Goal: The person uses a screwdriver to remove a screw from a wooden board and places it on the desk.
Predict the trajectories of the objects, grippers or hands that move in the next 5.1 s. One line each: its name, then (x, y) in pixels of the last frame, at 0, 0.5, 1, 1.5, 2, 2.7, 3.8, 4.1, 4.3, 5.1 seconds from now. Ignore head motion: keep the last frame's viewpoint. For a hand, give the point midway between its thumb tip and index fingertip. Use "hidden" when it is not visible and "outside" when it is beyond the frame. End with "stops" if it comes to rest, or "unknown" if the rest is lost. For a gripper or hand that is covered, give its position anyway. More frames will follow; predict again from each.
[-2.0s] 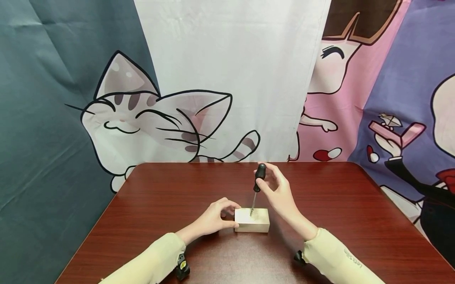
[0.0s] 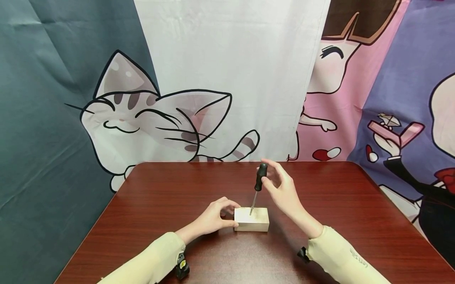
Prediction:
black-handled screwdriver: (259, 184) (259, 184) (260, 184) (260, 184) (263, 184) (286, 191) (299, 205) (299, 210) (298, 213) (298, 220)
right hand: (260, 169) (260, 170) (259, 171) (259, 171) (266, 171) (294, 189) (309, 207) (307, 210) (305, 216) (304, 229)

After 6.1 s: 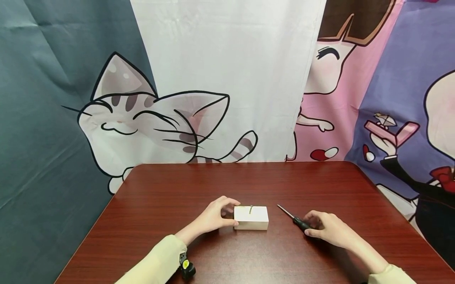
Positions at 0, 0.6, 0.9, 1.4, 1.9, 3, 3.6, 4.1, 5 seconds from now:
small metal screw: (250, 210) (250, 210) (250, 210) (252, 209) (253, 209) (252, 209) (250, 208) (239, 206) (215, 207)
left hand: (239, 215) (245, 208) (251, 209) (253, 212) (254, 212) (253, 211) (251, 208) (240, 205) (216, 206)

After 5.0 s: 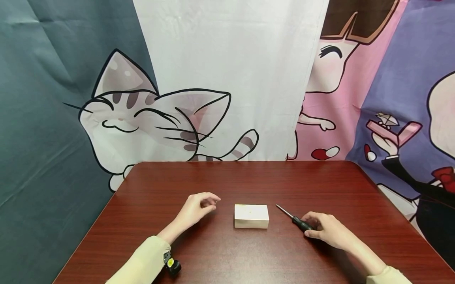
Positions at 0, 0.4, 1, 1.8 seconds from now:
small metal screw: (215, 205) (207, 207) (201, 209) (199, 210)
left hand: (217, 205) (208, 208) (202, 210) (200, 213)

